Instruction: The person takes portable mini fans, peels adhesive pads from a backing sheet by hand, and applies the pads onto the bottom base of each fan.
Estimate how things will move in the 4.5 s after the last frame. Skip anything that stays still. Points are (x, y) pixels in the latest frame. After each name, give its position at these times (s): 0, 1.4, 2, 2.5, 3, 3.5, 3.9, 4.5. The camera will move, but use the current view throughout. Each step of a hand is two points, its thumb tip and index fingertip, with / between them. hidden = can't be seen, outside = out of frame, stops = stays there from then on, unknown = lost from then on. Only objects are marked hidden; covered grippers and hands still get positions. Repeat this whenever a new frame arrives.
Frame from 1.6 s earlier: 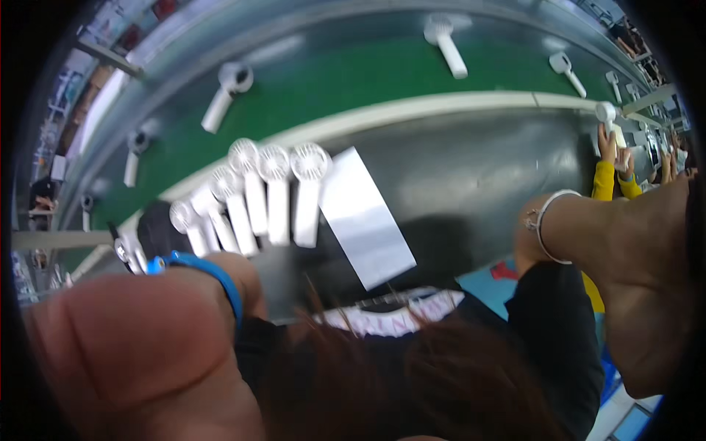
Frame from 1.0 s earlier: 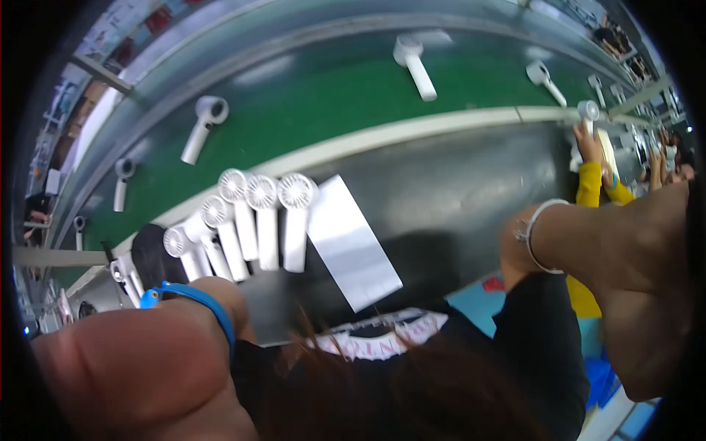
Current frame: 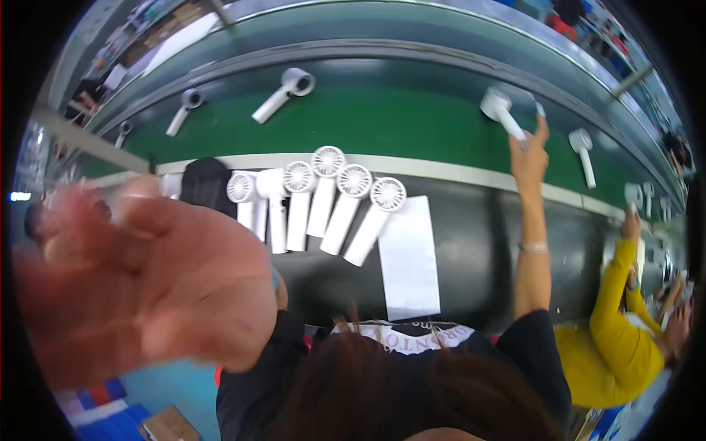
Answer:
white mini fan: (503, 114) (440, 231) (438, 231) stops
white oval adhesive pad: (541, 109) (483, 221) (474, 265) (451, 271) stops
left hand: (176, 387)/(84, 317) (424, 254)/(441, 228) (434, 256)/(442, 229) (436, 281)/(449, 247) (437, 289)/(450, 252) stops
right hand: (513, 137)/(540, 119) (472, 250)/(494, 229) (485, 264)/(487, 255) (464, 274)/(482, 256) stops

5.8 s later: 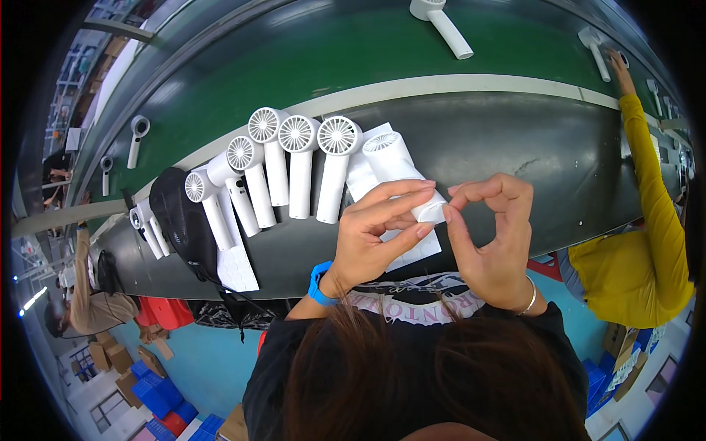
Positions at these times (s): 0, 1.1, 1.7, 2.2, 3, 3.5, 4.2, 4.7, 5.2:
white mini fan: (403, 174) (392, 166) (354, 0) stops
white mini fan: (441, 24) (441, 24) (441, 24) (441, 24) (441, 24) (328, 32) (402, 187) (404, 192) (417, 173)
white oval adhesive pad: (430, 213) (389, 197) hidden hidden hidden hidden hidden hidden hidden
left hand: (425, 229)/(431, 191) (396, 212)/(388, 179) (381, 209)/(385, 188) (402, 212)/(392, 182) (400, 209)/(390, 180) (415, 211)/(405, 183) (435, 189)/(413, 144) (439, 185)/(418, 147) (450, 166)/(422, 130)
right hand: (453, 211)/(478, 186) (408, 185)/(382, 163) (464, 61)/(442, 41) (405, 244)/(405, 240) (418, 174)/(413, 163) (374, 19)/outside (519, 84)/(518, 72) (510, 9)/(507, 1) outside

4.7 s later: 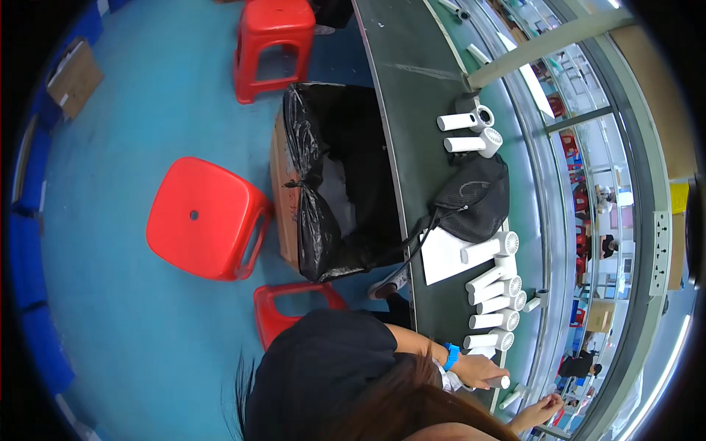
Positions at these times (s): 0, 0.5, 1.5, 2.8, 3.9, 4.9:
white mini fan: (496, 381) (500, 383) (498, 381) (523, 385) (524, 386) (547, 353)
white oval adhesive pad: hidden hidden (497, 412) (496, 393) (495, 392) hidden
left hand: (483, 389)/(505, 378) (489, 389)/(507, 376) (482, 388)/(496, 379) (488, 390)/(499, 385) (486, 388)/(497, 385) (510, 349)/(521, 344)
right hand: (551, 396)/(553, 395) (534, 400)/(537, 400) (491, 417)/(494, 416) (494, 398)/(503, 398) (491, 398)/(501, 399) (494, 391)/(503, 396)

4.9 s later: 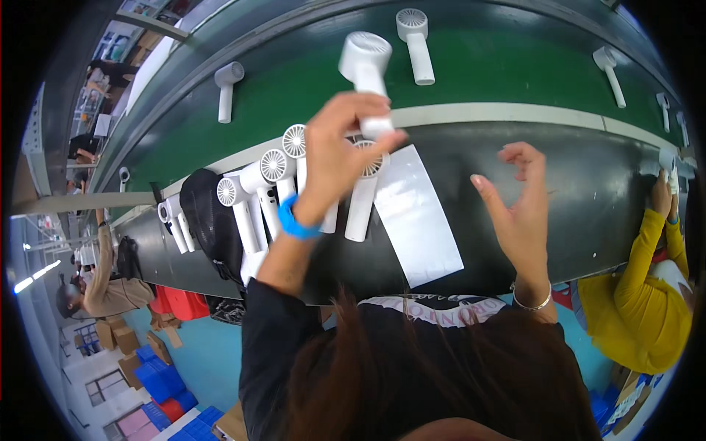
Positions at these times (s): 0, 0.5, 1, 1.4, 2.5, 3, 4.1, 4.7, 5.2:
white mini fan: (368, 79) (298, 55) (173, 145) stops
white mini fan: (416, 44) (416, 44) (416, 44) (416, 44) (326, 48) (393, 185) (428, 220) stops
white oval adhesive pad: hidden hidden hidden hidden (510, 207) (485, 220) (443, 248) stops
left hand: (394, 136)/(384, 109) (305, 85)/(308, 61) (421, 249)/(428, 220) (423, 246)/(431, 209) (345, 79)/(334, 56) (406, 204)/(391, 167) (439, 263)/(447, 220) (439, 265)/(448, 224) (440, 261)/(447, 227)
right hand: (480, 180)/(509, 151) (466, 182)/(478, 160) (450, 233)/(446, 228) (465, 253)/(463, 249) (518, 213)/(522, 209) (500, 225)/(505, 216) (460, 251)/(482, 223) (460, 251)/(483, 226) (462, 252)/(484, 229)

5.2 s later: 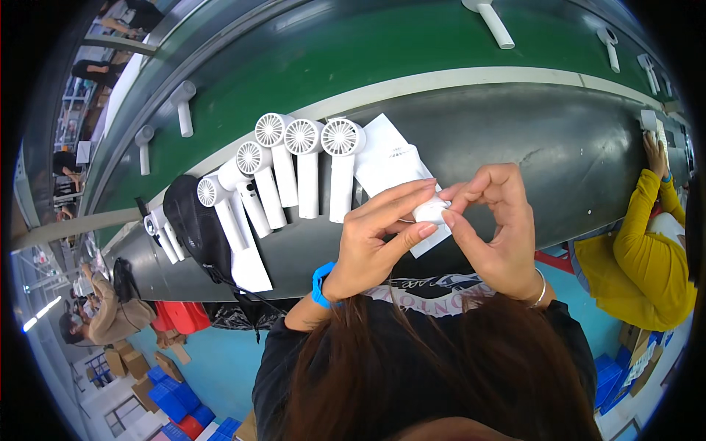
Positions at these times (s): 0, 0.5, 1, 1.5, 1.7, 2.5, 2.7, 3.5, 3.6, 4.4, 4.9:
white mini fan: (414, 180) (414, 181) (399, 189) (377, 176) (380, 151) (266, 64) stops
white mini fan: (489, 20) (489, 20) (489, 20) (489, 20) (489, 20) (489, 20) (489, 20) (489, 20) (489, 20) (432, 117) (397, 185)
white oval adhesive pad: (430, 214) (435, 216) (418, 222) (400, 207) hidden hidden hidden hidden hidden hidden hidden
white oval adhesive pad: hidden hidden hidden hidden hidden hidden hidden hidden (467, 205) (431, 24) (468, 194)
left hand: (430, 228)/(433, 191) (432, 229)/(438, 192) (417, 230)/(422, 203) (406, 215)/(403, 186) (371, 190)/(384, 166) (420, 213)/(420, 180) (438, 211)/(435, 180) (437, 212)/(436, 180) (438, 212)/(435, 180) (427, 198)/(413, 158) (406, 203)/(403, 174)
right hand: (452, 215)/(471, 187) (459, 214)/(476, 185) (457, 215)/(451, 173) (420, 194)/(398, 171) (420, 176)/(394, 153) (459, 170)/(449, 162) (471, 211)/(468, 201) (471, 211)/(473, 209) (481, 198)/(483, 195) (422, 110)/(449, 40) (486, 195)/(489, 189)

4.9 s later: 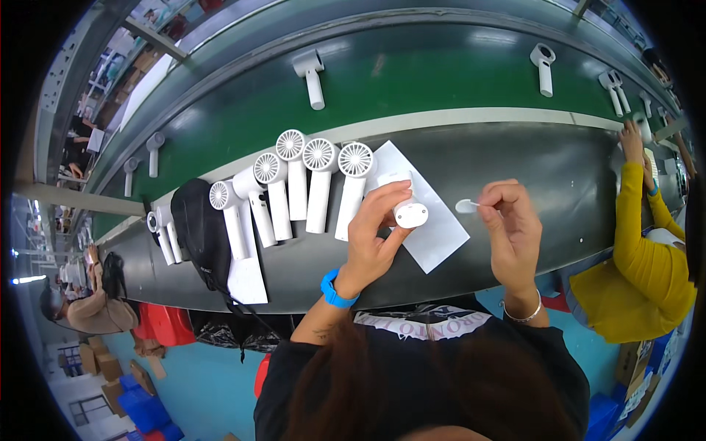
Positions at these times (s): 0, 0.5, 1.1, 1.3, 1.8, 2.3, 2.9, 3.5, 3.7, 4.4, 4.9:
white mini fan: (403, 198) (408, 210) (410, 212) (411, 212) (414, 211) (417, 211) (426, 212) (411, 206) (403, 182) (382, 68) (382, 68)
white oval adhesive pad: (466, 206) (432, 244) (427, 243) (426, 242) (427, 243) (428, 243) (440, 245) (419, 235) hidden hidden hidden
left hand: (408, 221)/(408, 192) (420, 247)/(420, 212) (428, 259)/(426, 215) (427, 257)/(426, 215) (426, 256)/(427, 216) (427, 254)/(431, 220) (435, 258)/(440, 225) (434, 240)/(425, 216) (409, 209)/(414, 205) (422, 216)/(418, 189) (427, 223)/(419, 187)
right hand: (482, 206)/(484, 201) (447, 242)/(462, 208) (443, 243)/(465, 214) (443, 244)/(465, 215) (443, 244)/(465, 217) (447, 244)/(467, 219) (459, 243)/(476, 219) (426, 230)/(413, 203) (436, 209)/(412, 190) (441, 154)/(430, 144) (442, 259)/(443, 256)

